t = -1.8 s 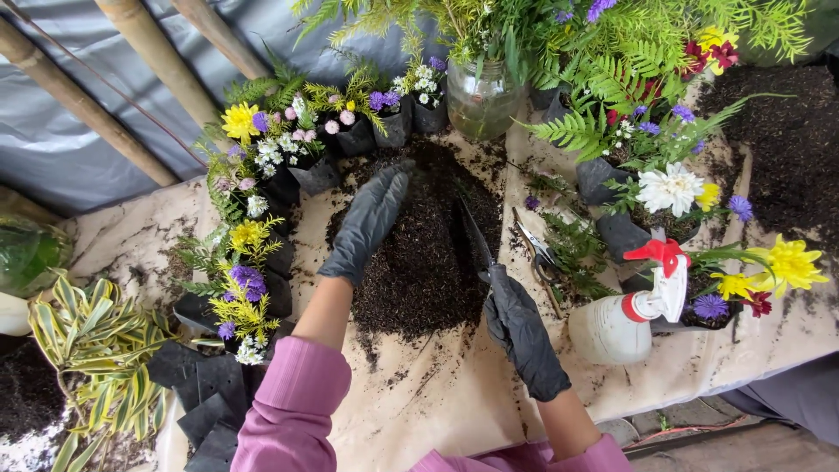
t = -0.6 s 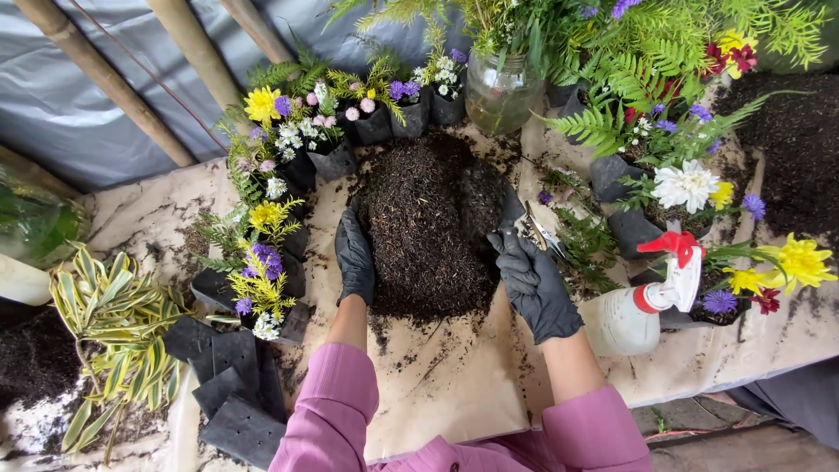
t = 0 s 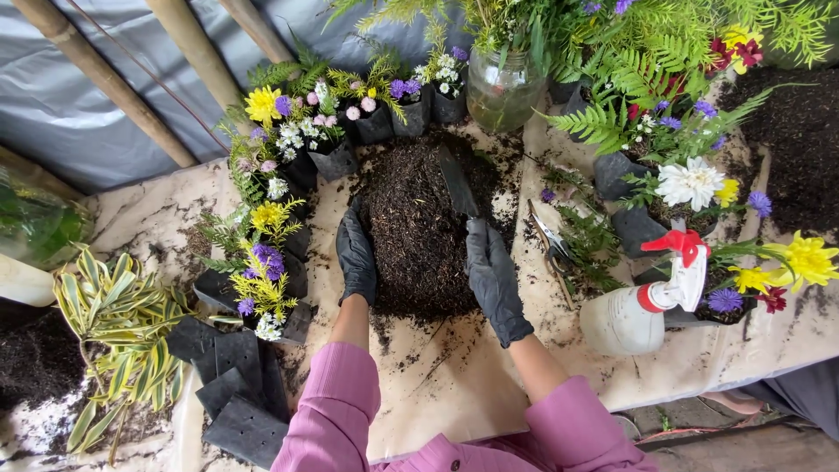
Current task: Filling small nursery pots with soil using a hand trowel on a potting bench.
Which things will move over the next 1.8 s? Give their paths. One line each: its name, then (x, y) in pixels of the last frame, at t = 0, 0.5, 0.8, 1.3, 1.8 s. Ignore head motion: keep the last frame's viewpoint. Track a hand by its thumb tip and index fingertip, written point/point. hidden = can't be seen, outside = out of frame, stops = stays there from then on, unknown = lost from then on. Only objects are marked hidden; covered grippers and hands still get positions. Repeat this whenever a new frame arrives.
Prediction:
black hand trowel: (464, 201) (507, 180) (502, 196) (495, 193) (453, 192)
left hand: (332, 225)/(339, 208) (342, 209)/(342, 200) (347, 209)/(345, 199) (334, 229)/(342, 212) (333, 223)/(341, 208)
right hand: (486, 232)/(469, 234) (512, 195)/(499, 213) (514, 206)/(515, 223) (508, 213)/(492, 216) (461, 231)/(472, 226)

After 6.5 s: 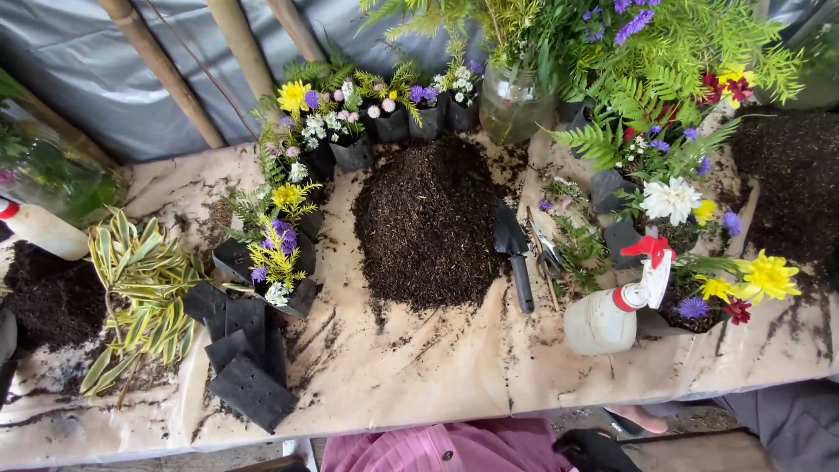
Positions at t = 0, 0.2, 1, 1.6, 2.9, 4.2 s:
black hand trowel: (514, 249) (514, 249) (512, 236) (513, 257) (509, 222) (503, 221)
right hand: (563, 446)/(553, 450) (522, 415)/(511, 411) (500, 291)/(542, 251) (510, 292)/(511, 278) (512, 251)/(505, 249) (514, 246)/(511, 257)

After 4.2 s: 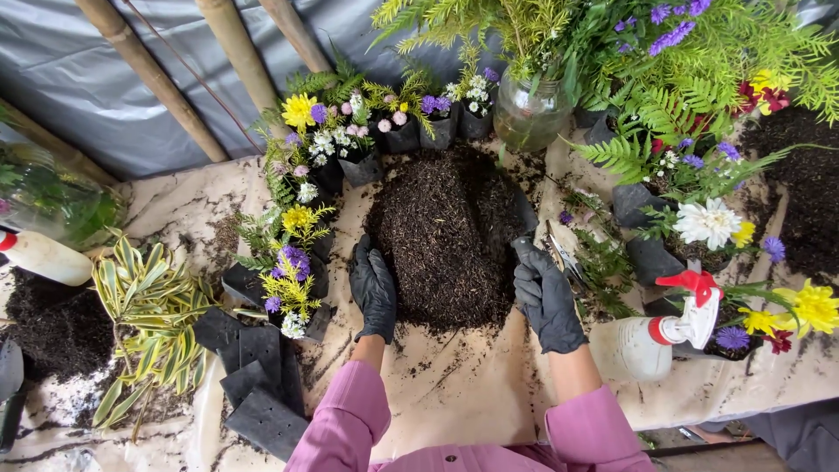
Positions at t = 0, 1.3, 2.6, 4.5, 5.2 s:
black hand trowel: (519, 226) (521, 231) (548, 218) (534, 231) (535, 234)
left hand: (370, 250)/(357, 236) (392, 189)/(392, 183) (434, 177)/(416, 140) (367, 231)/(374, 209) (427, 166)/(429, 162)
right hand: (531, 252)/(529, 264) (567, 267)/(541, 250) (542, 259)/(557, 231) (570, 255)/(523, 264) (549, 264)/(524, 253)

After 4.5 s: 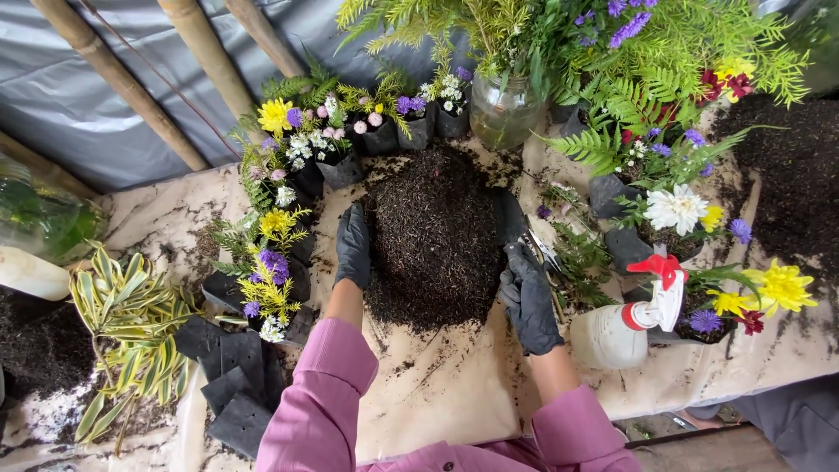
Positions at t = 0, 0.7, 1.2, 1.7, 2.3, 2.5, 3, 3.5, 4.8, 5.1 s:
black hand trowel: (511, 231) (511, 233) (508, 229) (510, 241) (509, 244) (507, 242) (509, 244) (531, 252) (510, 264) (508, 265)
left hand: (350, 237)/(356, 215) (399, 170)/(402, 166) (401, 170)/(401, 155) (351, 241)/(345, 229) (357, 173)/(371, 153) (433, 164)/(433, 143) (352, 226)/(332, 216) (340, 242)/(347, 221) (332, 238)/(338, 220) (352, 226)/(349, 210)
right hand: (548, 253)/(501, 264) (526, 263)/(501, 253) (514, 261)/(532, 231) (548, 283)/(531, 265) (540, 281)/(531, 264) (538, 277)/(534, 260) (530, 276)/(535, 261) (541, 288)/(550, 273) (508, 302)/(528, 273) (522, 231)/(526, 207)

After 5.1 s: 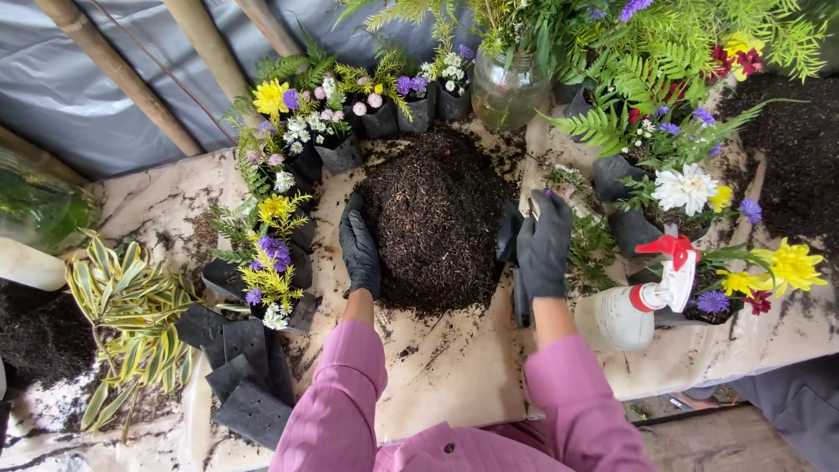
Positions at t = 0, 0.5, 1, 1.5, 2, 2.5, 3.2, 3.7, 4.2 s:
left hand: (356, 212)/(353, 195) (339, 231)/(345, 213) (339, 232)/(346, 212) (337, 226)/(339, 209) (346, 220)/(348, 203) (338, 227)/(345, 210) (359, 212)/(365, 198) stops
right hand: (529, 217)/(534, 192) (565, 177)/(568, 174) (565, 180)/(567, 179) (559, 168)/(567, 173) (569, 173)/(579, 161) (552, 146)/(560, 150) (572, 162)/(590, 154) (565, 171)/(596, 157) (539, 183)/(590, 167)

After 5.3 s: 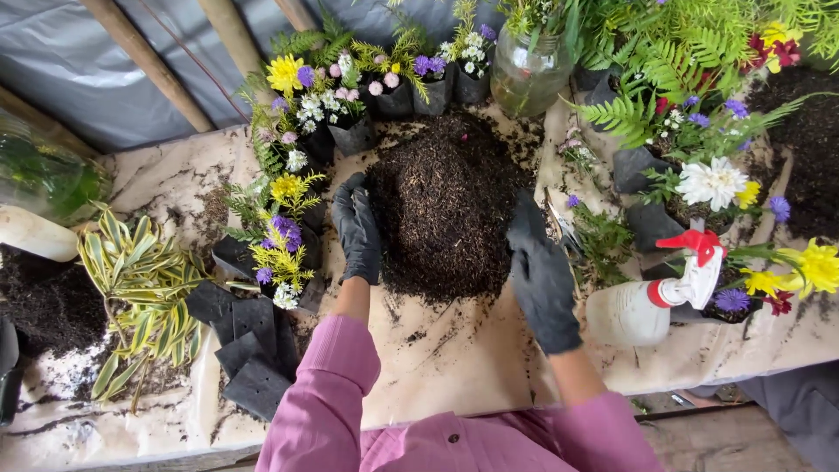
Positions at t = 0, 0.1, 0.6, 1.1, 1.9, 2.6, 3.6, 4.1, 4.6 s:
black plastic nursery bag: (260, 388) (260, 388) (260, 388) (260, 388) (260, 388) (288, 382) (451, 301) (440, 263) (444, 281)
left hand: (352, 183)/(342, 174) (354, 183)/(347, 172) (366, 256)/(358, 245) (375, 259)/(370, 256) (415, 339)/(426, 330) (311, 390)/(288, 363) (455, 328)/(443, 302) (397, 267)/(396, 248) (405, 263)/(411, 238)
right hand: (512, 242)/(516, 229) (530, 271)/(530, 259) (533, 292)/(547, 278) (548, 290)/(552, 276) (524, 272)/(540, 247) (524, 308)/(508, 286) (478, 289)/(470, 270) (459, 282)/(463, 279) (449, 293)/(446, 279)

